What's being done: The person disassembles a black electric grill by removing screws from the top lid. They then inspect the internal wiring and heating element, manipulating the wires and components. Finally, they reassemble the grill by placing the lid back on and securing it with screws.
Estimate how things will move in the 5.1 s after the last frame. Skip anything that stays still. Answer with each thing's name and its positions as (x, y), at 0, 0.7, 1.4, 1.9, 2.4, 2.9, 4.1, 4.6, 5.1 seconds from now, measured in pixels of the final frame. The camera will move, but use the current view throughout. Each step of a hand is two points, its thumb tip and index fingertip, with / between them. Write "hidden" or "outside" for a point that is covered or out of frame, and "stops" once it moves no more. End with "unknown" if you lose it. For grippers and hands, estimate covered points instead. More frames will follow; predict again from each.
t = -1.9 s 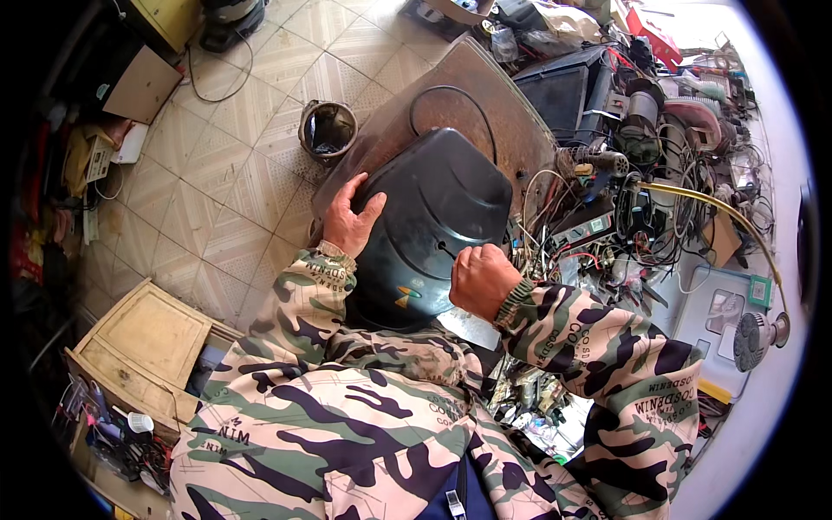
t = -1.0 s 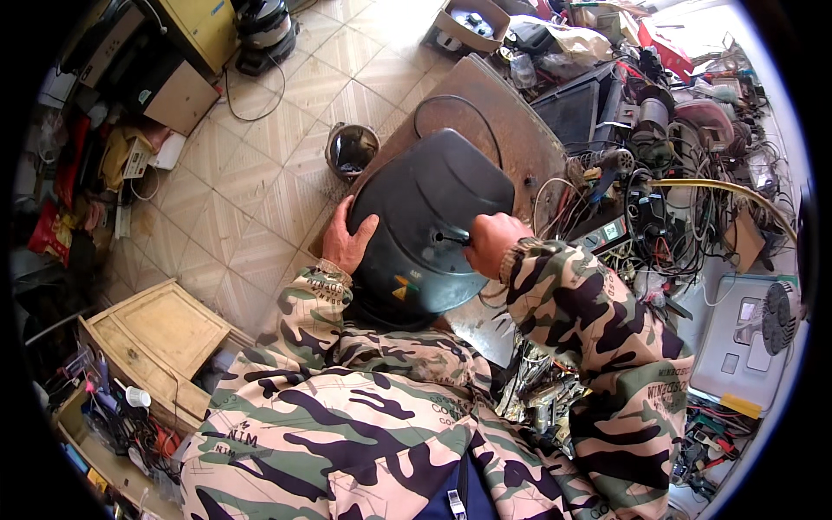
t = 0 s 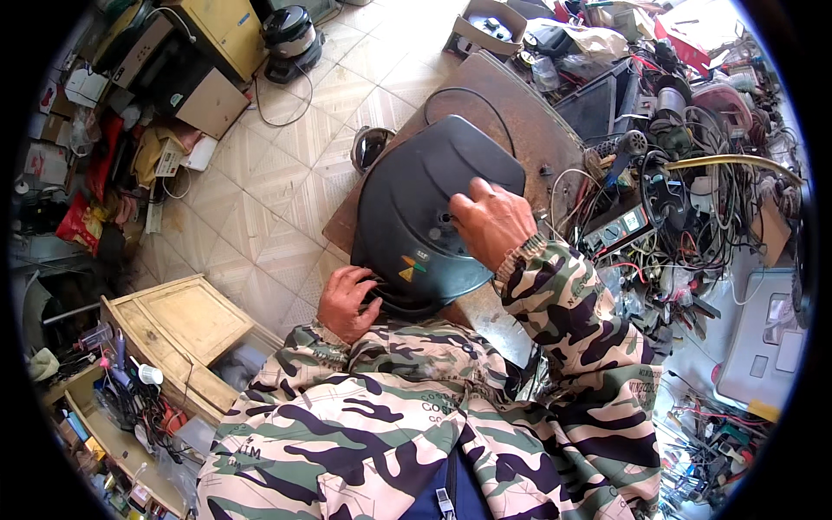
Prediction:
right hand: (463, 224)/(464, 207) (458, 208)/(464, 200) (463, 219)/(474, 206) (459, 212)/(469, 199) (459, 213)/(454, 197) (464, 212)/(457, 194) (468, 218)/(470, 201) (452, 218)/(447, 203) (463, 219)/(463, 203)

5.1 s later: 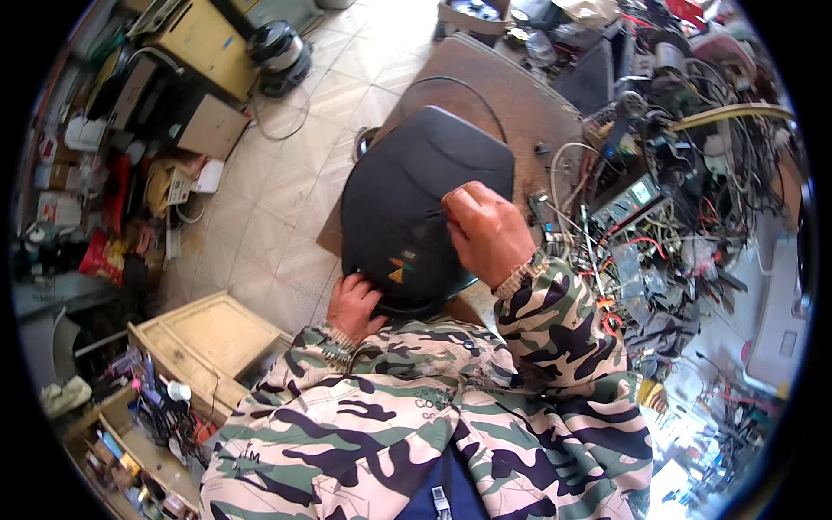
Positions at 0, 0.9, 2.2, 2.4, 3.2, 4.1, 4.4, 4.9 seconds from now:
red-handled screwdriver: (447, 209) (513, 309) (691, 439) (687, 444) (583, 327) (453, 220) (455, 220) (479, 234)
small screw: hidden hidden hidden hidden hidden hidden (422, 205) (444, 224)
left hand: (381, 319)/(381, 292) (333, 293)/(334, 277) (450, 240)/(447, 230) (451, 240)/(445, 229) (368, 302)/(356, 287) (378, 272)/(377, 264) (378, 271)/(376, 265) (439, 226)/(442, 214)
right hand: (455, 222)/(452, 205) (514, 308)/(516, 302) (689, 444)/(691, 440) (684, 447)/(684, 444) (572, 336)/(582, 323) (455, 232)/(468, 210) (459, 233)/(472, 210) (476, 252)/(499, 227)

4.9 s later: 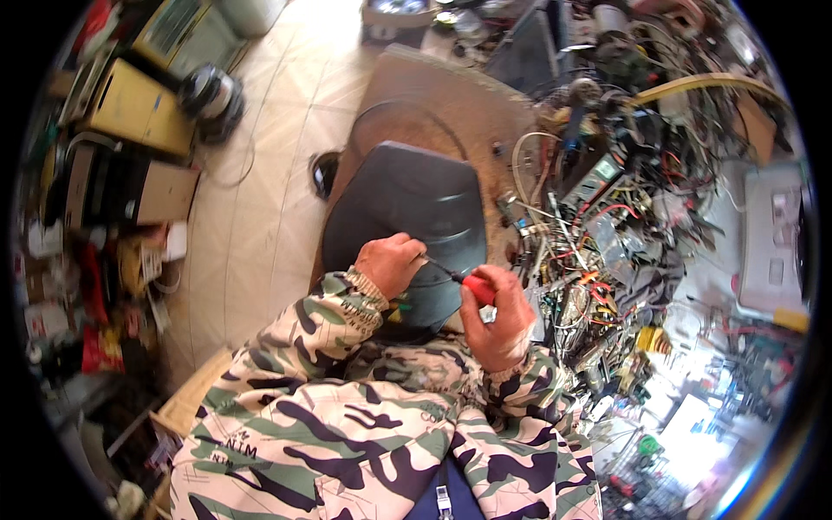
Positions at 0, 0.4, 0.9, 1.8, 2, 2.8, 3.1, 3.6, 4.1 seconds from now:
black grill lid: (410, 224) (410, 224) (410, 224) (403, 245) (404, 245) (425, 238) (443, 224) (478, 214) (529, 195)
red-handled screwdriver: (467, 282) (546, 332) (555, 300) (504, 289) stops
left hand: (421, 260)/(420, 248) (501, 179)/(493, 170) (405, 181)/(397, 160) (333, 249)/(320, 229) (334, 249)/(319, 227) (378, 271)/(345, 222) (413, 246)/(373, 183) (413, 256)/(411, 179) (455, 231)/(469, 189)
right hand: (465, 292)/(482, 267) (535, 332)/(549, 324) (561, 297)/(561, 289) (461, 276)/(474, 259) (460, 279)/(476, 259) (491, 255)/(488, 240) (512, 229)/(502, 218) (548, 215)/(528, 213) (548, 211)/(522, 193)

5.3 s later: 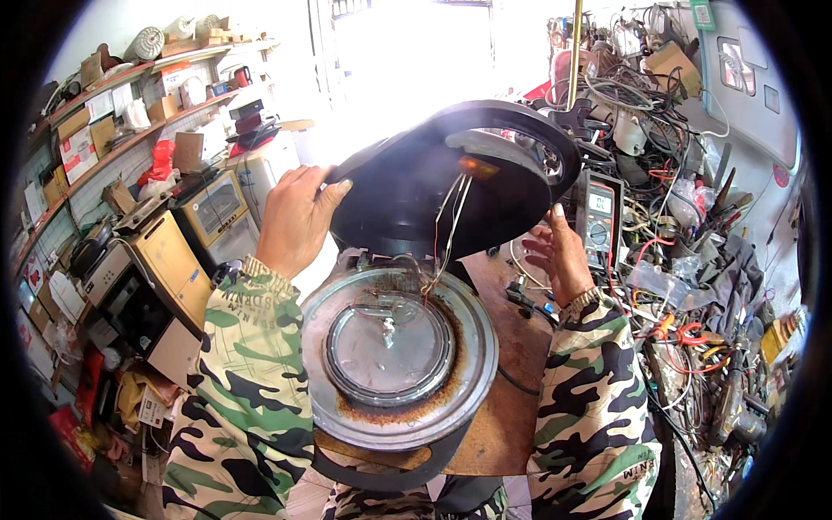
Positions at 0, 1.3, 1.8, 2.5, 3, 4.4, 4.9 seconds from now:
white internal wires: (450, 227) (450, 227) (450, 227) (442, 211) (438, 204) (434, 209) (431, 217)
left hand: (346, 185)/(332, 171) (342, 193)/(333, 181) (329, 205)/(334, 201) (433, 207)/(429, 198) (427, 205)/(426, 202) (427, 219)/(426, 218) (436, 237)/(434, 228)
right hand: (559, 205)/(534, 212) (551, 190)/(528, 207) (553, 187)/(526, 194) (545, 180)/(518, 183) stops

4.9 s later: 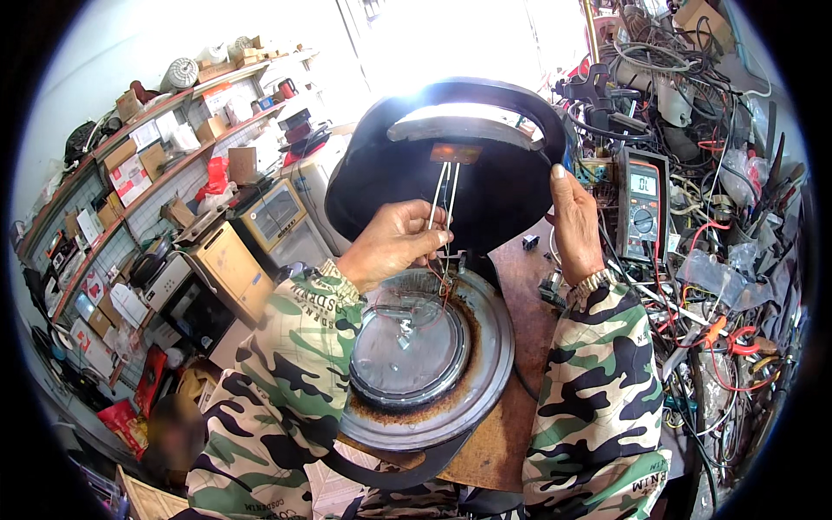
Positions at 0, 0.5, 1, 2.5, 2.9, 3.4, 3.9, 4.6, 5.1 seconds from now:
black grill lid: (449, 169) (449, 170) (447, 174) (351, 245) (335, 254) (325, 243) (337, 285) (377, 290) (359, 282)
left hand: (447, 236)/(448, 227) (446, 239)/(452, 228) (427, 242)/(426, 217) (272, 260)/(260, 236) (296, 265)/(266, 251) (287, 261)/(260, 247) (278, 277)/(259, 271) (279, 295)/(246, 277) (268, 278)/(246, 275)
right hand: (559, 164)/(537, 167) (558, 166)/(537, 171) (558, 171)/(541, 178) (435, 262)/(478, 204) (437, 282)/(473, 214) (617, 142)/(610, 157) (619, 140)/(613, 149) (669, 131)/(661, 127) (612, 245)/(615, 243)

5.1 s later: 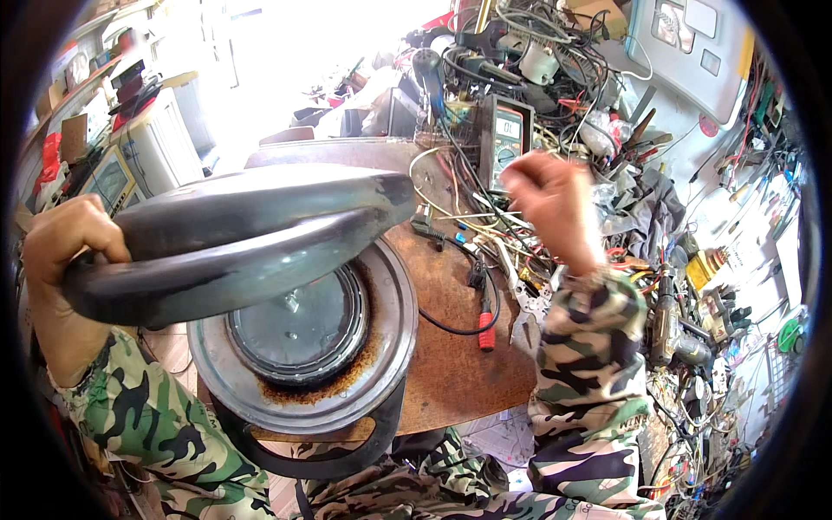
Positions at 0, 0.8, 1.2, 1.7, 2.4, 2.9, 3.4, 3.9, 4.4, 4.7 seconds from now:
black grill lid: (247, 240) (228, 252) (235, 251) (262, 241) (268, 239) (268, 250) (216, 243) (204, 213) (260, 313) (274, 303)
black power cord with plug: (458, 331) (456, 316) (437, 293) (415, 251) (420, 244) (425, 241) (412, 242) (394, 242) (251, 177) (247, 177)
left hand: (134, 263)/(107, 266) (166, 282)/(120, 270) (171, 289)/(119, 273) (166, 315)/(114, 287) (162, 330)/(115, 294) (161, 338)/(114, 292) (159, 252)/(124, 256) (171, 246)/(139, 235) (253, 409)/(216, 406) (281, 420)/(255, 422)
right hand: (502, 179)/(503, 178) (456, 195)/(463, 183) (413, 168)/(422, 164) (435, 139)/(440, 149) (439, 130)/(446, 143) (438, 127)/(449, 136) (434, 155)/(446, 156) (436, 205)/(430, 214) (430, 232)/(427, 236) (431, 236)/(428, 239)

